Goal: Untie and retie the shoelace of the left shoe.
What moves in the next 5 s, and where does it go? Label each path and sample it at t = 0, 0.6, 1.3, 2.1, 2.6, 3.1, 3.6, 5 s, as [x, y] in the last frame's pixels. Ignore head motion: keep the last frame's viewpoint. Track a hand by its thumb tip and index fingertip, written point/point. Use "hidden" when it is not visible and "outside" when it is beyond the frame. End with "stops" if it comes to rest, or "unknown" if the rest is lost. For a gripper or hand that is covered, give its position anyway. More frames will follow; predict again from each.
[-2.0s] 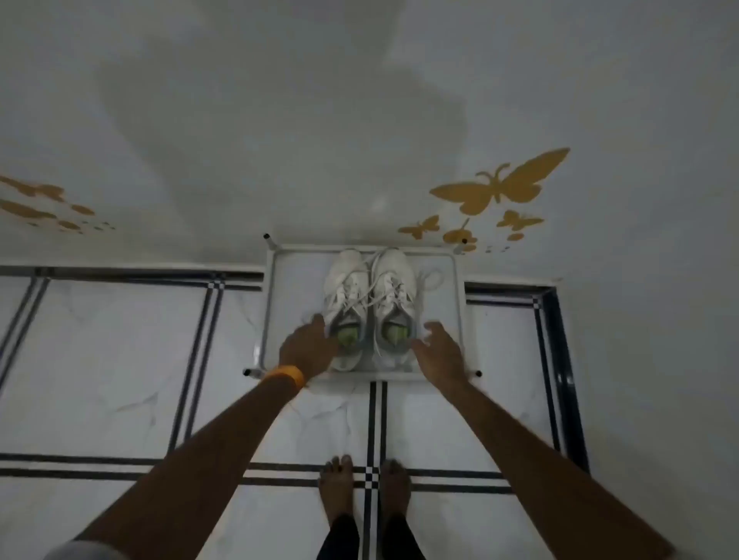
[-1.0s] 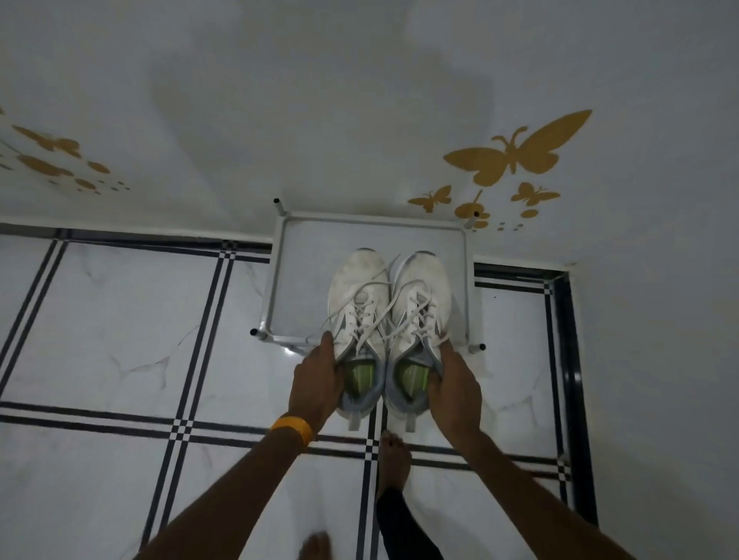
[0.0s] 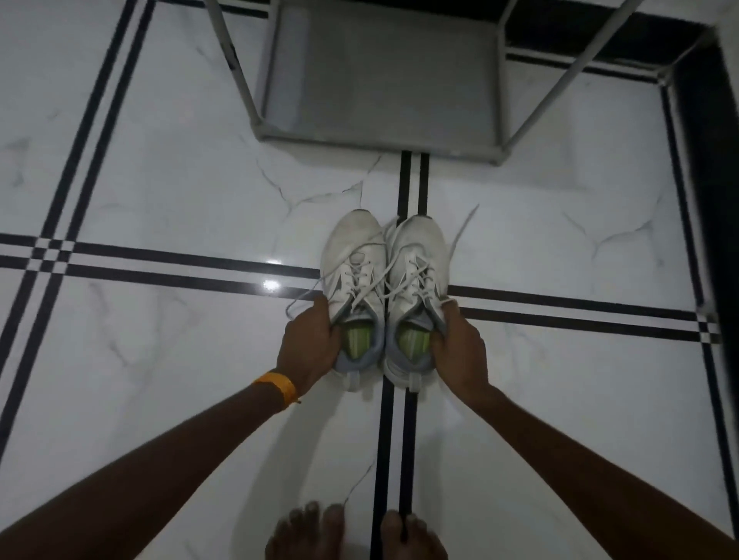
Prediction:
white and grey sneaker: [354, 294] [355, 311] [357, 312] [358, 318] [357, 352] [357, 343] [359, 353] [358, 317]
white and grey sneaker: [416, 298] [420, 317] stops
left hand: [340, 318]/[331, 303] [341, 302]/[343, 297] [345, 297]/[349, 291] [358, 311]/[350, 301] [396, 274]/[367, 276] [393, 206]/[367, 241] [390, 259]/[392, 196] [261, 233]/[265, 228]
right hand: [436, 327]/[439, 305] [379, 304]/[371, 294] [378, 293]/[373, 294] [374, 315]/[377, 315] [391, 213]/[410, 246] [406, 210]/[398, 184] [395, 151]/[384, 174] [478, 257]/[491, 256]

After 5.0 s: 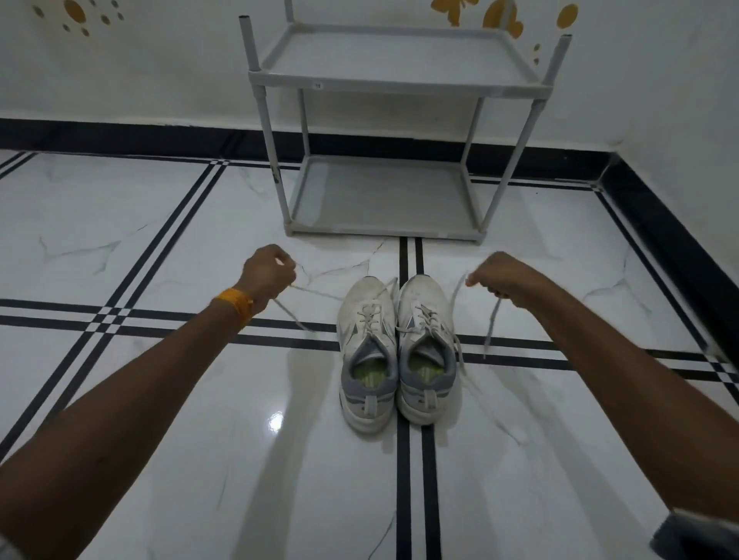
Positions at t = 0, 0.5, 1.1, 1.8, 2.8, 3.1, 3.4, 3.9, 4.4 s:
left hand: [288, 273]/[291, 270] [351, 325]/[355, 319] [350, 341]/[346, 336] [353, 340]/[346, 341] [346, 298]/[343, 322] [359, 310]/[370, 312] [365, 310]/[374, 308] [369, 318]/[377, 311] [378, 320]/[367, 319]
right hand: [467, 285]/[478, 284] [413, 316]/[406, 309] [404, 333]/[398, 339] [371, 316]/[365, 320] [375, 334]/[373, 306] [376, 332]/[369, 307] [378, 334]/[373, 306] [376, 332]/[372, 306] [378, 335]/[363, 310]

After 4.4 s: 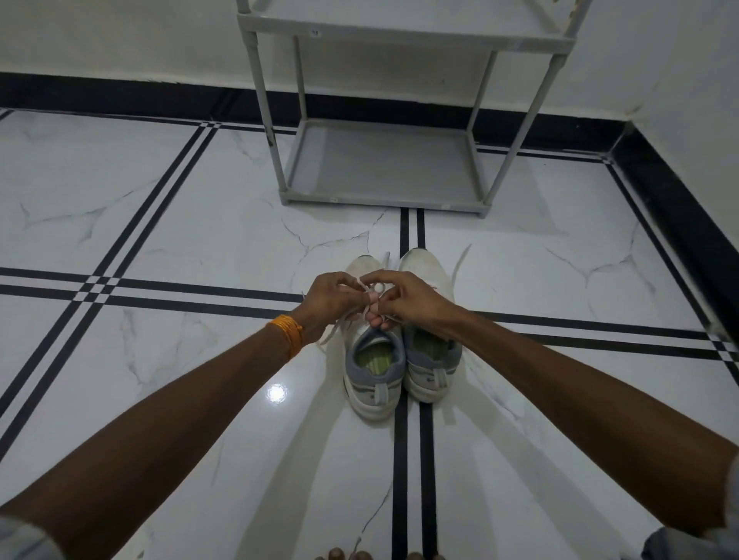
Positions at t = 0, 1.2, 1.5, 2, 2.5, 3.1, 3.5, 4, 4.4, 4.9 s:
left hand: [377, 293]/[366, 293] [373, 309]/[369, 304] [364, 295]/[365, 296] [375, 298]/[375, 298] [376, 296]/[381, 307] [360, 301]/[367, 308] [340, 308]/[341, 311] [319, 315]/[312, 316] [323, 310]/[310, 313] [311, 312]/[305, 314]
right hand: [377, 309]/[362, 283] [387, 307]/[383, 300] [385, 300]/[375, 300] [395, 308]/[387, 321] [376, 312]/[381, 294] [395, 301]/[408, 307] [423, 302]/[441, 310] [433, 300]/[436, 298] [438, 302]/[443, 301] [450, 294]/[451, 296]

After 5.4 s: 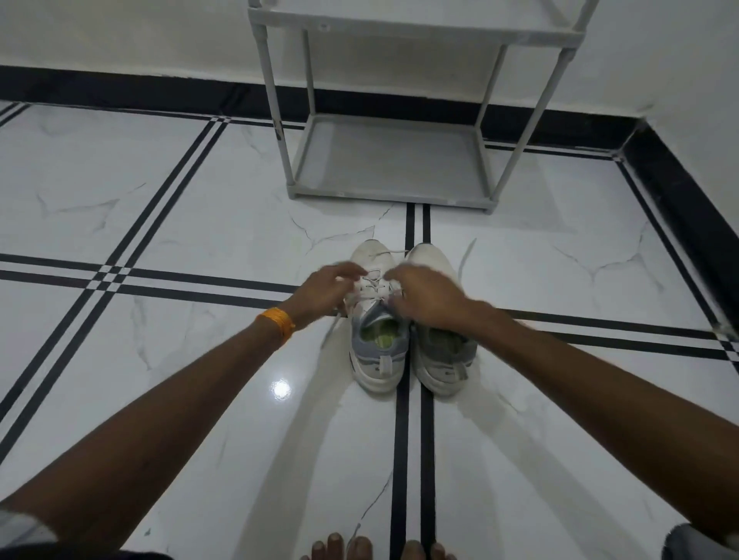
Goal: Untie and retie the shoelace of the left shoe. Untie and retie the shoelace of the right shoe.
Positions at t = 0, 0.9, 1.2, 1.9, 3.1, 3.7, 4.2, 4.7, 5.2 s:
left hand: [351, 284]/[364, 275] [362, 291]/[357, 294] [367, 297]/[356, 293] [423, 308]/[426, 303] [436, 300]/[435, 292] [437, 313]/[437, 306] [422, 302]/[423, 300] [421, 302]/[421, 308] [454, 243]/[426, 252]
right hand: [388, 300]/[389, 281] [400, 295]/[402, 310] [389, 295]/[388, 306] [461, 325]/[463, 311] [467, 302]/[468, 310] [452, 312]/[449, 309] [448, 307]/[452, 305] [455, 307]/[450, 308] [463, 234]/[473, 254]

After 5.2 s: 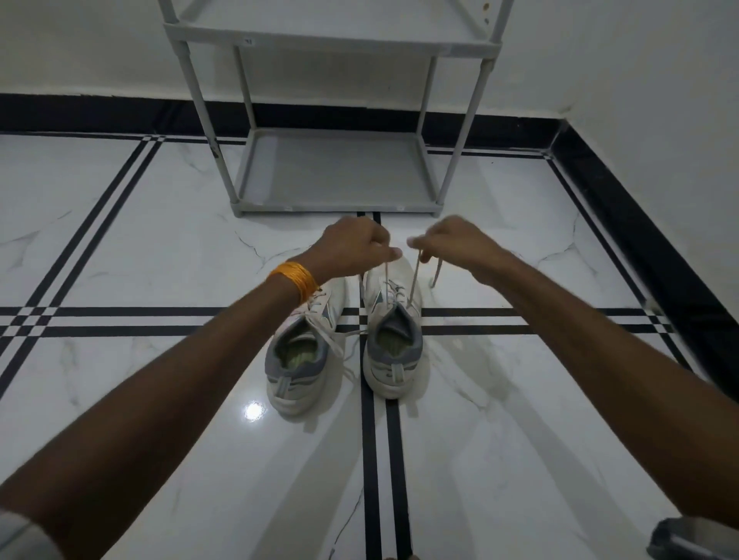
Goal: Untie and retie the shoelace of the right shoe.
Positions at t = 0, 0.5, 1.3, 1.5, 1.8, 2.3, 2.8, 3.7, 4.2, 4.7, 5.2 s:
left hand: [400, 251]/[374, 262] [426, 209]/[399, 234] [420, 250]/[406, 233] [393, 224]/[401, 216] [416, 214]/[398, 212] [398, 213]/[400, 218] [378, 214]/[392, 212] [384, 306]/[386, 303] [368, 309]/[368, 305] [365, 317]/[365, 317] [367, 314]/[367, 315]
right hand: [408, 241]/[421, 259] [423, 180]/[403, 159] [438, 120]/[440, 140] [430, 106]/[425, 111] [432, 190]/[428, 189] [400, 216]/[414, 211] [436, 197]/[436, 215] [402, 315]/[408, 309] [422, 308]/[423, 314] [395, 298]/[395, 310] [385, 309]/[385, 289]

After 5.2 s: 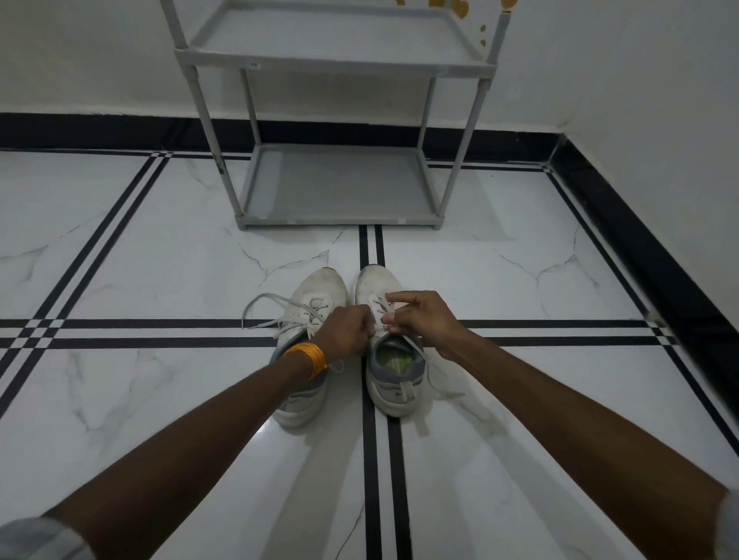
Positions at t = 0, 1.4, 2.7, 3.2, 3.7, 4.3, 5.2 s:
left hand: [368, 326]/[368, 328] [391, 317]/[395, 309] [389, 317]/[392, 315] [388, 313]/[394, 322] [361, 316]/[365, 317] [355, 313]/[355, 315] [340, 326]/[338, 320]
right hand: [385, 322]/[385, 301] [396, 328]/[385, 302] [401, 321]/[400, 313] [395, 321]/[398, 311] [430, 310]/[444, 320] [442, 316]/[452, 322] [450, 334]/[458, 346]

